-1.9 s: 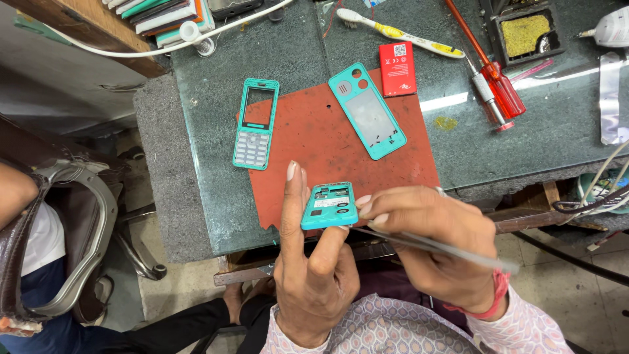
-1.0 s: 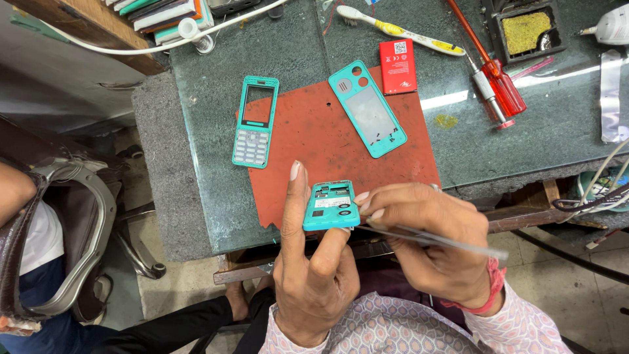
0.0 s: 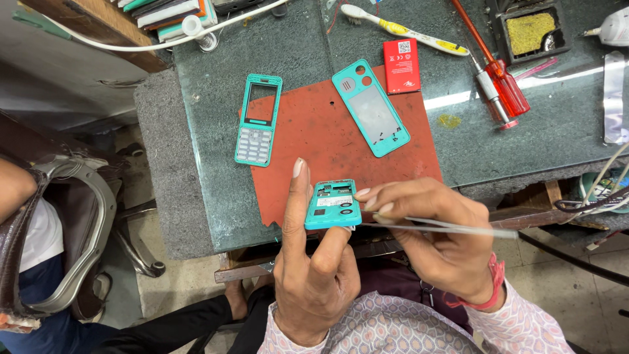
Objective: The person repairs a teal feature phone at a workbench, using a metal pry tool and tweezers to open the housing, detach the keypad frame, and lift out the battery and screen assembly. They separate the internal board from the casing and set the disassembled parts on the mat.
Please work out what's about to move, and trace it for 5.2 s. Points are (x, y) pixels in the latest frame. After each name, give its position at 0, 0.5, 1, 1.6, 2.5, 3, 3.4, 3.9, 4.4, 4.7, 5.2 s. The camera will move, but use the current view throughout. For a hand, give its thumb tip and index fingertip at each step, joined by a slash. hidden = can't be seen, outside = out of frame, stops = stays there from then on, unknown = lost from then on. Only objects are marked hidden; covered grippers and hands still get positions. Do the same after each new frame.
metal tweezers: (437, 228) (441, 234) (435, 230) (438, 239) (426, 224) (421, 189) (431, 216) (429, 234) (425, 201) (404, 181) (444, 169)
left hand: (339, 220)/(339, 217) (333, 220)/(338, 206) (329, 217)/(335, 197) (328, 218)/(331, 198) (328, 216)/(337, 201) (329, 217)/(336, 205) (325, 215)/(333, 202) (324, 215)/(332, 202) (326, 214)/(332, 201) (328, 215)/(335, 203) (325, 211)/(334, 197)
right hand: (386, 218)/(387, 211) (384, 215)/(391, 209) (379, 211)/(391, 203) (378, 216)/(388, 207) (378, 213)/(380, 203) (383, 207)/(381, 200) (381, 209)/(392, 207) (378, 215)/(389, 208) (382, 210)/(392, 199) (384, 201)/(387, 187) (424, 194)/(415, 183)

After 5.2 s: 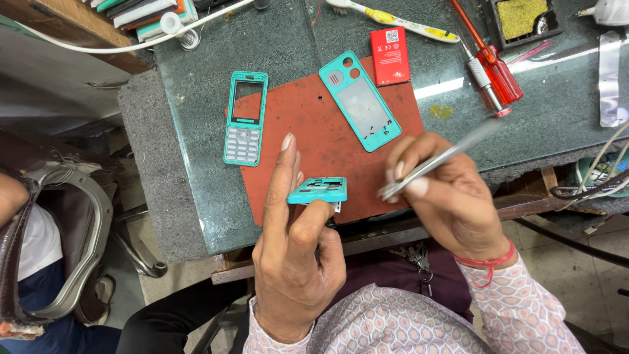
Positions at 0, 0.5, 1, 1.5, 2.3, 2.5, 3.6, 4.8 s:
teal phone body with screen: (318, 191) (316, 184) (316, 180) (316, 180) (316, 178) (317, 178) (318, 176) (318, 187)
metal tweezers: (437, 160) (421, 202) (397, 234) (389, 232) (411, 237) (412, 229) (398, 197) (403, 230)
left hand: (316, 210)/(322, 195) (311, 214)/(319, 181) (309, 208)/(315, 180) (307, 209)/(312, 180) (309, 206)/(314, 178) (310, 207)/(316, 179) (346, 198)/(323, 181) (353, 193)/(323, 192)
right hand: (418, 188)/(408, 176) (386, 183)/(380, 166) (370, 222)/(390, 208) (359, 217)/(371, 206) (380, 219)/(391, 211) (384, 212)/(395, 205) (354, 197)/(370, 183) (369, 223)/(383, 204)

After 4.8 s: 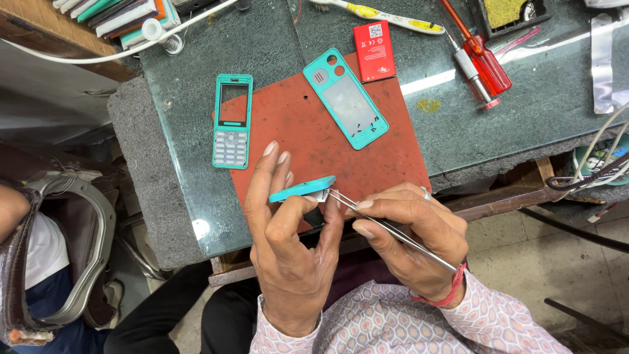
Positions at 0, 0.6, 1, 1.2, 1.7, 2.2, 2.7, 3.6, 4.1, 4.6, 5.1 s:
metal tweezers: (391, 229) (403, 232) (423, 224) (428, 221) (383, 208) (383, 198) (386, 197) (389, 209) (394, 203) (405, 203) (460, 195)
left hand: (341, 193)/(305, 194) (339, 191)/(308, 196) (337, 190)/(307, 196) (336, 190)/(307, 196) (336, 193)/(306, 201) (332, 190)/(305, 202) (335, 193)/(303, 202) (337, 196)/(304, 203) (338, 198)/(301, 206) (338, 197)/(298, 203) (341, 196)/(301, 196)
right hand: (357, 224)/(371, 204) (371, 220)/(378, 210) (390, 208)/(391, 205) (396, 206)/(396, 196) (335, 209)/(345, 196) (346, 194)/(353, 196) (334, 204)/(355, 192) (340, 201)/(362, 209) (350, 197)/(371, 205) (365, 195)/(384, 203) (415, 181)/(436, 183)

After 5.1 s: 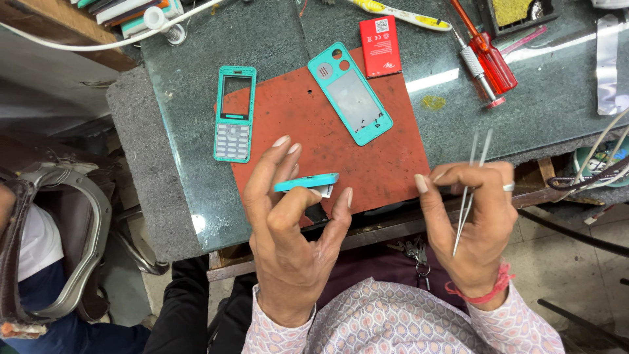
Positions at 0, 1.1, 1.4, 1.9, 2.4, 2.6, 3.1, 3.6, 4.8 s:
teal phone body with screen: (308, 183) (321, 177) (330, 176) (343, 193) (338, 194) (336, 193) (332, 203) (337, 203) (339, 204)
metal tweezers: (469, 193) (479, 206) (464, 196) (466, 223) (439, 254) (431, 265) (440, 242) (427, 265) (440, 227)
left hand: (349, 190)/(310, 188) (323, 189)/(315, 153) (336, 193)/(326, 152) (348, 202)/(336, 159) (348, 210)/(330, 160) (349, 211)/(329, 161) (375, 224)/(333, 173) (373, 218)/(342, 168) (373, 222)/(344, 177)
right hand: (422, 178)/(444, 180) (471, 179)/(452, 140) (430, 184)/(441, 168) (414, 198)/(425, 196) (398, 211)/(396, 213) (391, 214)/(387, 218) (386, 213)/(393, 211) (386, 213)/(384, 217) (392, 208)/(407, 210)

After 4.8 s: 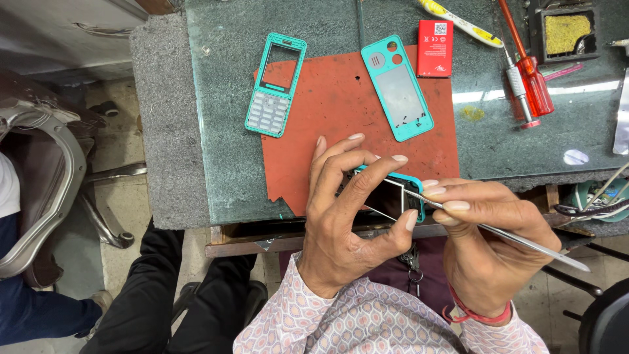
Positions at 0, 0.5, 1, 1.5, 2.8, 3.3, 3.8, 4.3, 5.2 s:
teal phone body with screen: (384, 195) (384, 194) (384, 195) (385, 201) (369, 201) stops
metal tweezers: (491, 229) (490, 247) (473, 246) (505, 217) (490, 154) (489, 150) (481, 152) stops
left hand: (415, 218)/(398, 168) (413, 217)/(397, 167) (414, 220)/(397, 168) (404, 226)/(400, 168) (374, 216)/(383, 170) (374, 215)/(381, 171) stops
right hand: (442, 206)/(459, 209) (438, 206)/(452, 204) (430, 205)/(444, 208) (448, 197)/(468, 197) (443, 176)/(450, 170) (445, 172)/(452, 167) (440, 175)/(444, 170) (434, 172)/(440, 170) (433, 177)/(438, 170)

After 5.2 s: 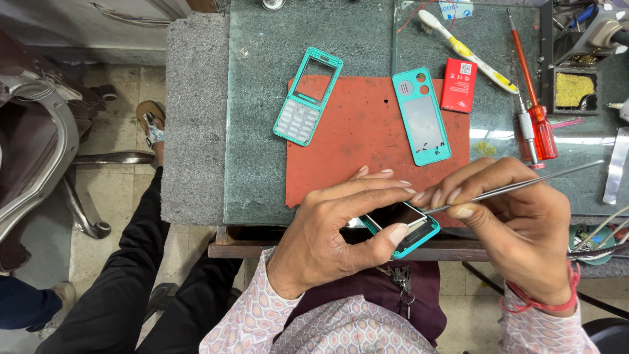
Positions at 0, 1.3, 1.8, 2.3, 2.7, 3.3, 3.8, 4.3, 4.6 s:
teal phone body with screen: (396, 223) (396, 224) (400, 235) (401, 239) (403, 242) (406, 244) (404, 241) (381, 257) (378, 258)
metal tweezers: (506, 190) (493, 187) (497, 195) (477, 194) (472, 206) (549, 223) (521, 228) (460, 218) (481, 227)
left hand: (400, 234)/(404, 194) (394, 224)/(400, 189) (400, 236)/(405, 198) (399, 242)/(405, 208) (406, 252)/(403, 213) (405, 248)/(404, 212) (397, 236)/(408, 191) (409, 222)/(400, 184) (402, 203)/(391, 177)
right hand: (456, 205)/(462, 199) (455, 200)/(457, 191) (452, 212)/(448, 201) (439, 211)/(441, 206) (459, 222)/(455, 217) (532, 235)/(524, 234) (481, 219)/(481, 212) (426, 214)/(427, 207) (462, 234)/(448, 220)

